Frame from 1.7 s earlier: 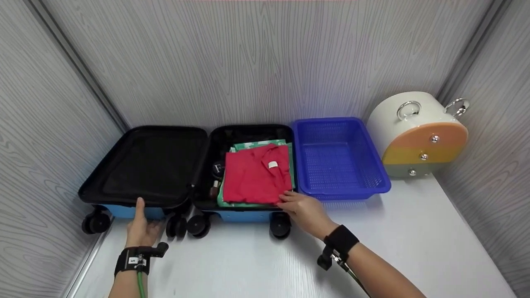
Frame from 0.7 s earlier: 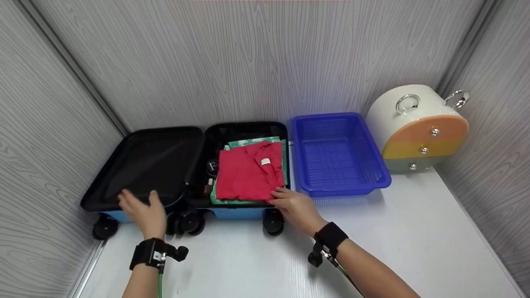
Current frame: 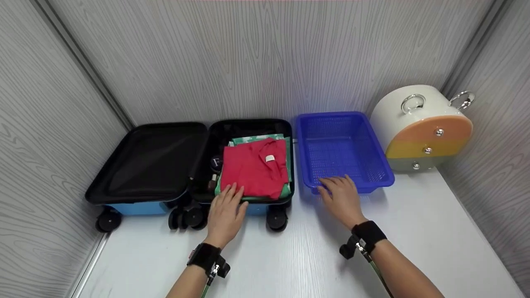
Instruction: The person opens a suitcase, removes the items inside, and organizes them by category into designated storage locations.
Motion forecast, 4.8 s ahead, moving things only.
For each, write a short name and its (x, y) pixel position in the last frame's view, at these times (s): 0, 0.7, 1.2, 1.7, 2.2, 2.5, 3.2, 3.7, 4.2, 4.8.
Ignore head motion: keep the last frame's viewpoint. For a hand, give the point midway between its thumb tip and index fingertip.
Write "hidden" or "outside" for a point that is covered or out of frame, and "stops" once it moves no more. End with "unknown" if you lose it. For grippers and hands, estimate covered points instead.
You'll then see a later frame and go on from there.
folded red shirt: (254, 169) (254, 169) (254, 169) (254, 170) (254, 169) (256, 167) (261, 164) (294, 154) (329, 161) (331, 163)
blue plastic basket: (342, 153) (339, 164) stops
left hand: (242, 190) (242, 190) (224, 171) (219, 163) (226, 169) (227, 161) (235, 150) (267, 144) (304, 154) (309, 159)
right hand: (314, 179) (307, 196) (288, 168) (275, 165) (266, 170) (272, 163) (278, 156) (312, 144) (343, 149) (345, 152)

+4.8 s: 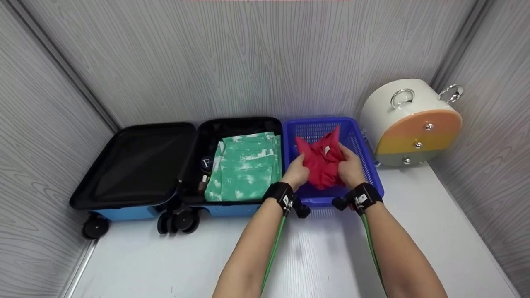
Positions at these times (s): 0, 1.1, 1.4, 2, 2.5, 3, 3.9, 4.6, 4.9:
folded red shirt: (321, 161) (319, 170) (325, 171) stops
folded green and white garment: (245, 167) (245, 167) (245, 167) (245, 167) (243, 169) (246, 168) (242, 163) (241, 166) (245, 156)
left hand: (300, 157) (283, 148) (261, 149) (210, 167) (220, 187) (217, 174) (213, 168) (215, 169) (220, 160)
right hand: (336, 150) (325, 150) (306, 150) (280, 159) (273, 167) (274, 168) (268, 166) (265, 160) (271, 151)

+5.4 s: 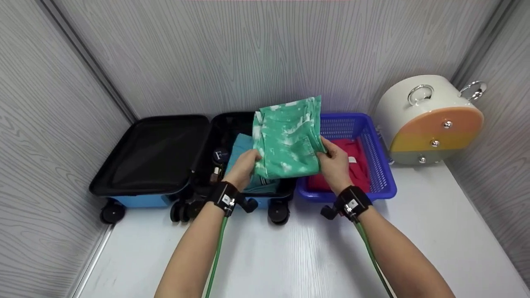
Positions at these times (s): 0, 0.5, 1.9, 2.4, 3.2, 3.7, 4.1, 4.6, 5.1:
folded green and white garment: (287, 139) (323, 143) (337, 158) stops
folded light blue shorts: (243, 154) (243, 154) (243, 154) (243, 154) (243, 154) (243, 154) (249, 164) stops
left hand: (255, 154) (295, 157) (319, 172) (315, 164) (257, 149) (224, 161) (221, 167) (226, 164) (233, 167)
right hand: (315, 139) (351, 144) (364, 155) (351, 158) (306, 139) (272, 151) (267, 160) (267, 167) (264, 166)

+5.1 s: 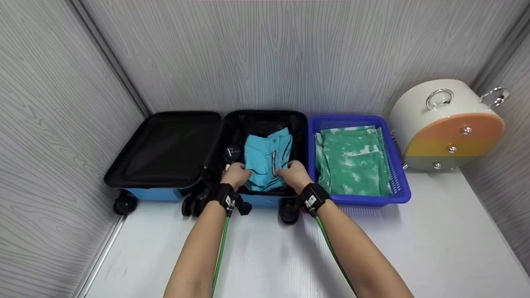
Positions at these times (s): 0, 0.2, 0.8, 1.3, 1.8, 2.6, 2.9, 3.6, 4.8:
folded light blue shorts: (267, 161) (267, 160) (268, 147) (285, 135) (314, 139) (353, 156) (352, 157) (352, 158) (352, 147)
left hand: (245, 165) (243, 164) (243, 151) (262, 141) (286, 144) (324, 158) (326, 156) (340, 184) (265, 181)
right hand: (276, 165) (280, 160) (283, 150) (304, 140) (334, 145) (373, 161) (373, 162) (369, 169) (341, 186)

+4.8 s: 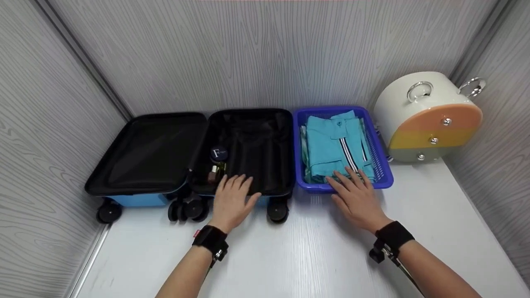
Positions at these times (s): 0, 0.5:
left hand: (252, 181) (237, 189)
right hand: (327, 182) (327, 171)

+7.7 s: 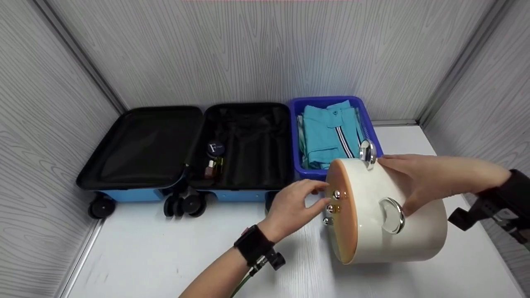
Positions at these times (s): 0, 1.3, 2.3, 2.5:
orange drawer with silver knob: (345, 201) (330, 202) (326, 204) (326, 204)
left hand: (324, 188) (301, 191) (278, 188) (258, 177)

